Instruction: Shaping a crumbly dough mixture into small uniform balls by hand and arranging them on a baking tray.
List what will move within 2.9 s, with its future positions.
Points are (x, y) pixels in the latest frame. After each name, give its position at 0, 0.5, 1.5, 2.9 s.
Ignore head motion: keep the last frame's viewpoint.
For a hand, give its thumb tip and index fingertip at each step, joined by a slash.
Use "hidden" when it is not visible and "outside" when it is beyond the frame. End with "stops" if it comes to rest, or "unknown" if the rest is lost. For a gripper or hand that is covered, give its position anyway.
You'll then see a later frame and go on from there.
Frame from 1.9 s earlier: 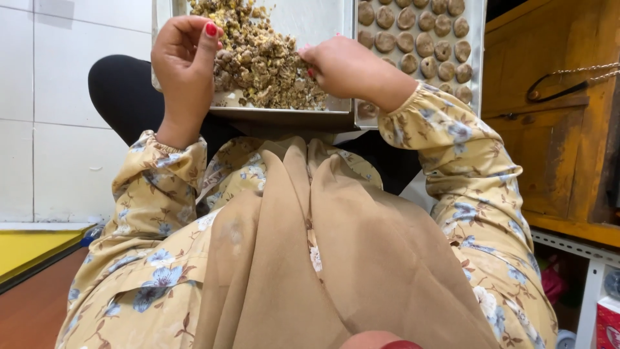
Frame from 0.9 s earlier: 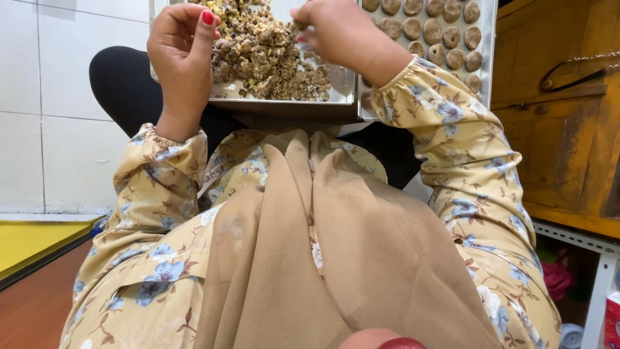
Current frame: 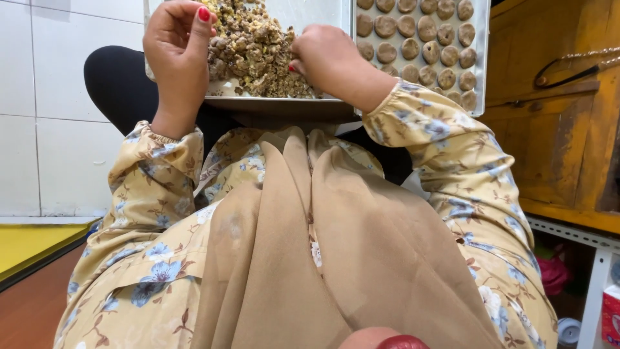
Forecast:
small brown dough piece: hidden (309, 23) (347, 66) (339, 56)
right hand: (289, 66)/(302, 64) (312, 18)/(309, 24) (339, 36)/(314, 20) (353, 39)/(324, 39)

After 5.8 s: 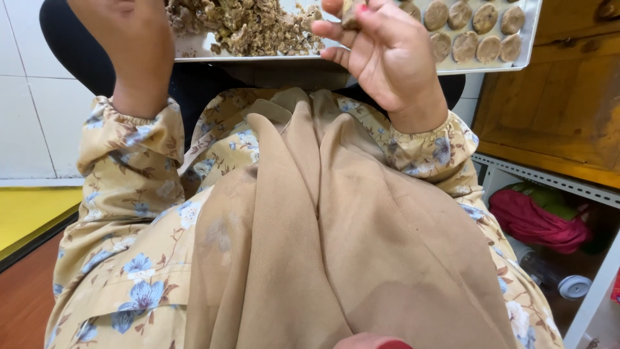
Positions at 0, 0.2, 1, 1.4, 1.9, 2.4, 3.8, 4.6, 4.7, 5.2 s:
small brown dough piece: (352, 13) (342, 34) (333, 82) (329, 105) hidden hidden hidden (332, 85) (323, 91) (344, 61)
right hand: (360, 9)/outside (340, 39)/(323, 14) (344, 62)/outside (352, 57)/outside (320, 90)/outside (326, 74)/outside (326, 66)/outside (340, 58)/outside (330, 76)/outside (351, 72)/(356, 32)

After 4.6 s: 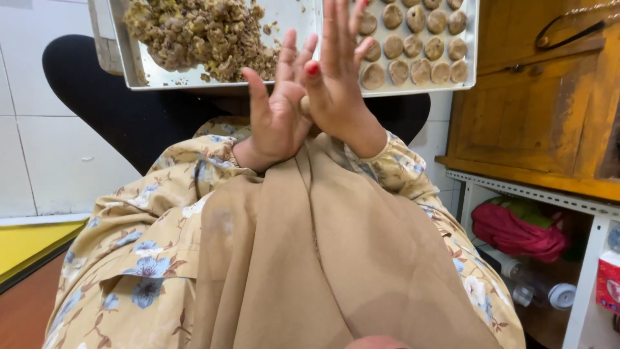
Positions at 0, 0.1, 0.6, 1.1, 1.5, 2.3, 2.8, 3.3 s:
small brown dough piece: (307, 105) (300, 110) (317, 86) (334, 88) (336, 95) (334, 89) stops
left hand: (243, 74)/(294, 25) (233, 67)/(282, 20) (313, 75)/(322, 48) (331, 95)/(341, 75) (332, 98)/(340, 82) (327, 95)/(330, 78) (321, 91)/(325, 83) (327, 97)/(327, 84)
right hand: (311, 82)/(329, 10) (304, 96)/(321, 21) (322, 94)/(325, 62) (336, 103)/(338, 72) (339, 101)/(339, 79) (335, 100)/(339, 74) (329, 100)/(340, 73) (336, 98)/(339, 82)

